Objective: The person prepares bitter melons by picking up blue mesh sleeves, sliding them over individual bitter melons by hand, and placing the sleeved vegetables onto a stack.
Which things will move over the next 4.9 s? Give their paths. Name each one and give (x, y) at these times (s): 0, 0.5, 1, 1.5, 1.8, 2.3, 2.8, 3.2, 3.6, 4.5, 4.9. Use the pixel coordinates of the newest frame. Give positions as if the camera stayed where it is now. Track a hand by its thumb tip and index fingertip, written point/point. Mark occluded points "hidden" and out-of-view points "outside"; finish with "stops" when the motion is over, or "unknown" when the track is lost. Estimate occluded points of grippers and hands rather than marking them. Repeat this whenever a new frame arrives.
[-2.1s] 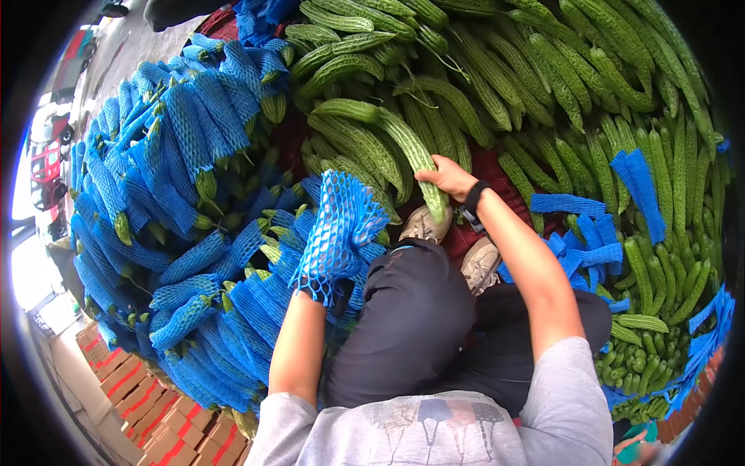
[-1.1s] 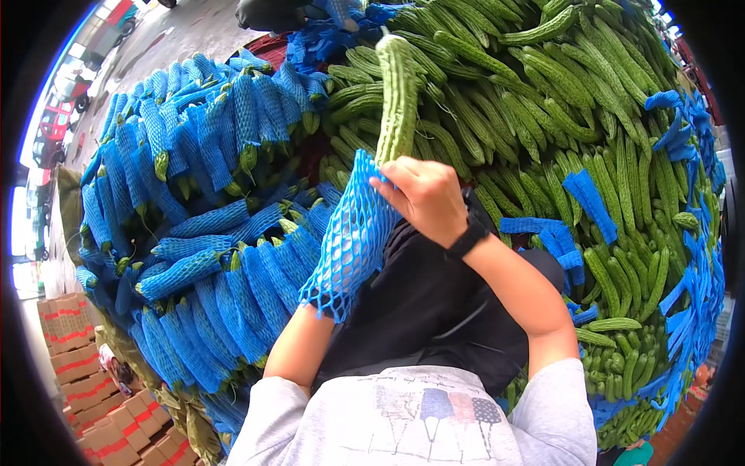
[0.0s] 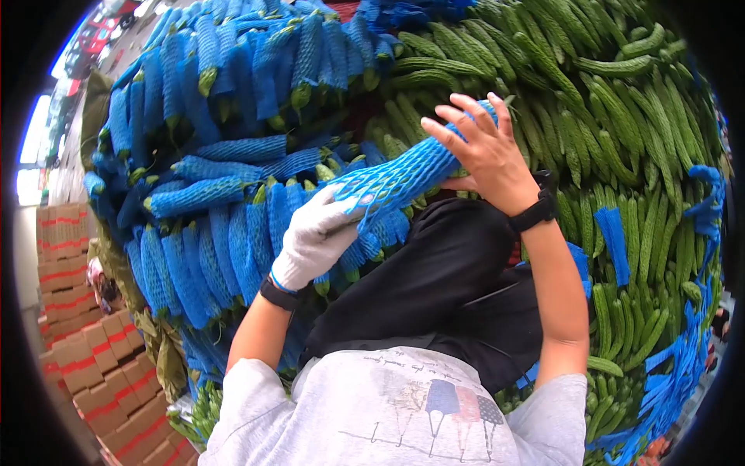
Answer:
long pale green bitter melon: (407, 172) (211, 242) (215, 367) hidden hidden hidden hidden hidden hidden hidden hidden
blue foam mesh sleeve: (407, 172) (216, 248) (218, 368) hidden hidden hidden hidden hidden hidden hidden hidden
blue foam mesh sleeve: (557, 244) (557, 244) (557, 244) (557, 244) (547, 241) (548, 250) (503, 173) (457, 147) (464, 168) (466, 148) (428, 145)
left hand: (358, 226)/(372, 198) (235, 261)/(225, 221) (214, 355)/(203, 360) (245, 342)/(231, 338) (269, 352)/(264, 350) (319, 265)/(321, 280) (500, 173)/(499, 156) (487, 157)/(487, 144) (493, 169)/(489, 142) (473, 170)/(474, 166) (443, 148)/(450, 136)
right hand: (448, 168)/(437, 123) (322, 278)/(282, 232) (520, 171)/(514, 164) (549, 205)/(545, 204) (545, 242)/(548, 240) (531, 246)/(532, 245) (512, 185)/(513, 182) (483, 169)/(486, 158) (494, 160)/(490, 159) (474, 170)/(475, 151) (450, 183)/(448, 172)

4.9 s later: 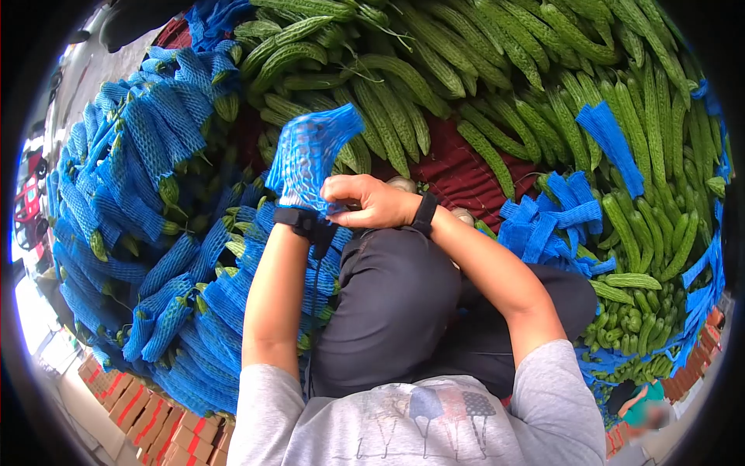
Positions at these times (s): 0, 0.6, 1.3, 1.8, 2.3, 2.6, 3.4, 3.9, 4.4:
blue foam mesh sleeve: (312, 154) (305, 194) (252, 291) (284, 463) (635, 455) (629, 431) outside outside outside
thick green bitter melon: (402, 123) (395, 113) (421, 170) (97, 188) (661, 395) (628, 420) outside outside outside
left hand: (325, 154)/(324, 133) (317, 186)/(304, 160) (261, 291)/(279, 200) (357, 396)/(273, 291) (531, 442)/(566, 405) (542, 419)/(579, 390) (606, 382)/(608, 344) (611, 301)/(603, 267) (613, 305)/(602, 278)
right hand: (338, 221)/(329, 206) (391, 166)/(401, 144) (490, 237)/(431, 219) (357, 453)/(381, 367) unknown

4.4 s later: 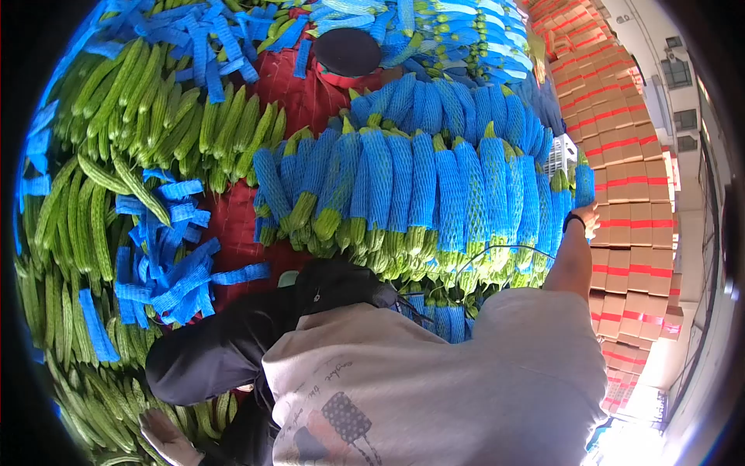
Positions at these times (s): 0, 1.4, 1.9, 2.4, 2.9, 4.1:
blue foam mesh sleeve: hidden (157, 256) (137, 417) (162, 458) (150, 455) (189, 454)
left hand: (142, 429)/(142, 414) (174, 454)/(170, 444) (139, 425)/(131, 419) (174, 465)/(158, 463) (176, 462)/outside (182, 448)/(175, 451)
right hand: (581, 210)/(595, 202) (159, 257)/(158, 252) (137, 412)/(135, 412) (153, 450)/(156, 453) (157, 461)/(152, 455) (167, 353)/(161, 353)

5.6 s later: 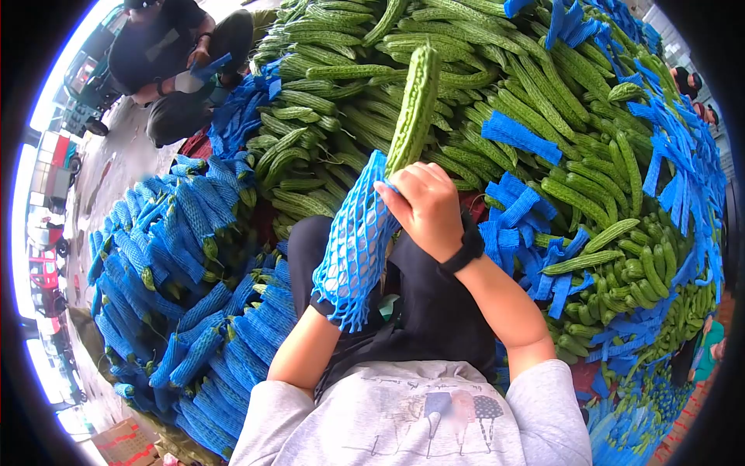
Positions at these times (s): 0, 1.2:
blue foam mesh sleeve: (355, 242) (238, 282)
slender green bitter melon: (411, 120) (247, 285)
left hand: (385, 228)/(387, 195) (229, 275)/(236, 267)
right hand: (380, 186)/(397, 188) (291, 311)/(262, 281)

